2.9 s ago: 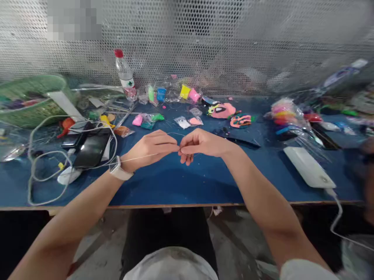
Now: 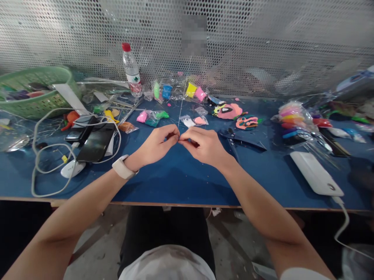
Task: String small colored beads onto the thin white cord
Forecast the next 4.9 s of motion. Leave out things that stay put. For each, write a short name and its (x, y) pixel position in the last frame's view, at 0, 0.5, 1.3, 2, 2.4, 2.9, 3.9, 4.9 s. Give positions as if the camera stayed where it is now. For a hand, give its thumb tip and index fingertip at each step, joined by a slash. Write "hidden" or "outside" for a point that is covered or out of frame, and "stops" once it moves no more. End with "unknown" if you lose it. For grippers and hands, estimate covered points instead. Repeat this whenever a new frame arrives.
thin white wire cord: (179, 138) (180, 133) (185, 135) (184, 136) (184, 135) (187, 140) (190, 142) (193, 145)
left hand: (177, 136)/(175, 142) (177, 131)/(177, 135) (178, 138)/(192, 129) (179, 139)/(190, 133) (176, 132)/(191, 127) (179, 137)/(191, 133) (182, 143)/(192, 141) (184, 149)/(198, 151)
right hand: (180, 139)/(181, 144) (182, 136)/(181, 142) (184, 138)/(189, 148) (185, 141)/(187, 149) (183, 136)/(187, 135) (188, 141)/(185, 149) (186, 148)/(184, 155) (188, 156)/(186, 163)

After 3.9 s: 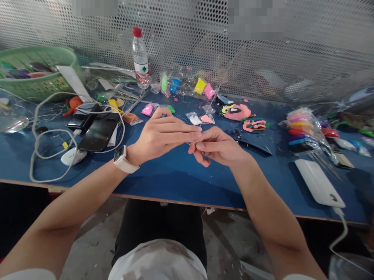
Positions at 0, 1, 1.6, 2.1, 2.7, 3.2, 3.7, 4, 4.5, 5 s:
thin white wire cord: (199, 140) (202, 143) (202, 144) (200, 145) (196, 145) (195, 144) (191, 147) stops
left hand: (190, 140)/(200, 139) (192, 147)/(207, 150) (192, 149)/(208, 149) (191, 147)/(203, 149) (189, 145)/(200, 145) (191, 148)/(193, 144) (192, 148)/(188, 145) (195, 147)/(187, 141) (189, 141)/(189, 142) (190, 142)/(186, 140)
right hand: (195, 145)/(191, 153) (196, 154)/(192, 162) (196, 155)/(192, 162) (193, 156)/(194, 161) (191, 154)/(192, 159) (191, 155)/(190, 159) (190, 153)/(189, 158) (190, 153)/(189, 158) (189, 150)/(192, 157) (190, 147)/(193, 154)

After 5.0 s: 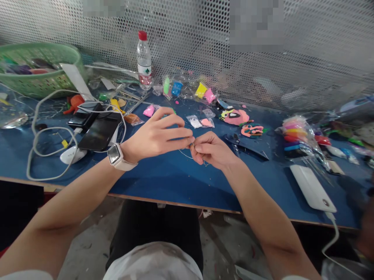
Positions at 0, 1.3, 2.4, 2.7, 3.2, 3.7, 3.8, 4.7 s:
thin white wire cord: (192, 148) (184, 158) (185, 142) (185, 137) (187, 136) (186, 141) (185, 143) (190, 138)
left hand: (192, 145)/(188, 143) (190, 144)/(175, 151) (188, 122)/(185, 131) (187, 125)/(184, 132) (189, 132)/(189, 131) (192, 120)/(191, 132) (190, 116)/(191, 129) (185, 132)/(198, 126)
right hand: (191, 150)/(194, 157) (182, 155)/(184, 163) (187, 136)/(184, 142) (184, 139)/(181, 143) (183, 139)/(186, 144) (193, 133)/(190, 137) (194, 133)/(191, 137) (194, 128)/(196, 136)

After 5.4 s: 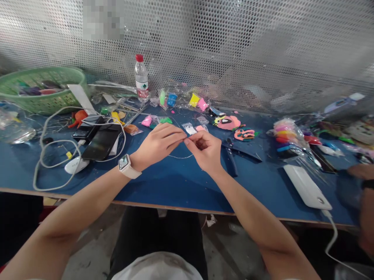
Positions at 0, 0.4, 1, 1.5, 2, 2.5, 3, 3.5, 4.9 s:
left hand: (182, 140)/(188, 139) (182, 138)/(185, 138) (184, 138)/(185, 139) (179, 136)/(182, 137) (181, 136)/(183, 136) (182, 139)/(189, 137) (182, 137)/(183, 141) (181, 141)/(186, 143) (181, 145)/(185, 148)
right hand: (183, 139)/(188, 144) (184, 139)/(189, 143) (187, 140)/(184, 147) (187, 138)/(188, 139) (187, 138)/(189, 141) (189, 142)/(188, 145) (185, 141)/(189, 144) (187, 147)/(185, 157) (187, 150)/(188, 157)

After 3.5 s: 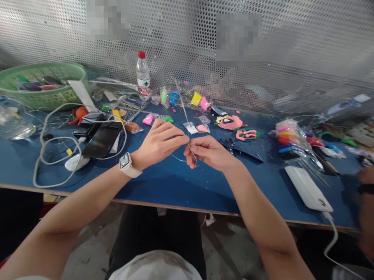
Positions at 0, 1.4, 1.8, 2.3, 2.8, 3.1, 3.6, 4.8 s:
left hand: (183, 140)/(188, 142) (183, 144)/(186, 148) (183, 149)/(185, 148) (182, 141)/(187, 138) (187, 138)/(189, 138) (184, 137)/(187, 138) (182, 140)/(186, 143) (180, 140)/(185, 143)
right hand: (190, 147)/(187, 156) (189, 149)/(190, 156) (186, 151)/(183, 161) (185, 145)/(182, 154) (187, 135)/(188, 141) (189, 137)/(189, 142) (190, 138)/(188, 144) (185, 136)/(189, 139)

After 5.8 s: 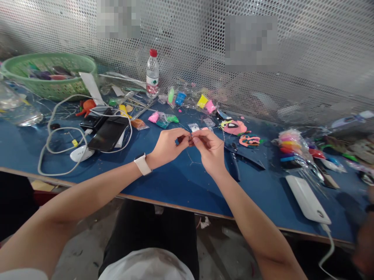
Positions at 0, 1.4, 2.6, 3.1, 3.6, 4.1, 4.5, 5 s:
thin white wire cord: (192, 140) (190, 146) (188, 133) (190, 133) (192, 134) (192, 137) (190, 139) (197, 145)
left hand: (186, 138)/(189, 142) (185, 130)/(187, 133) (177, 120)/(177, 123) (179, 120)/(179, 124) (181, 122)/(182, 123) (182, 123)/(181, 126) (180, 126)/(179, 130) (192, 125)/(187, 130)
right hand: (193, 137)/(193, 137) (191, 140)/(190, 138) (61, 272)/(88, 241) outside/(71, 248) outside (194, 134)/(190, 133) (194, 140)/(188, 143) (217, 125)/(209, 126)

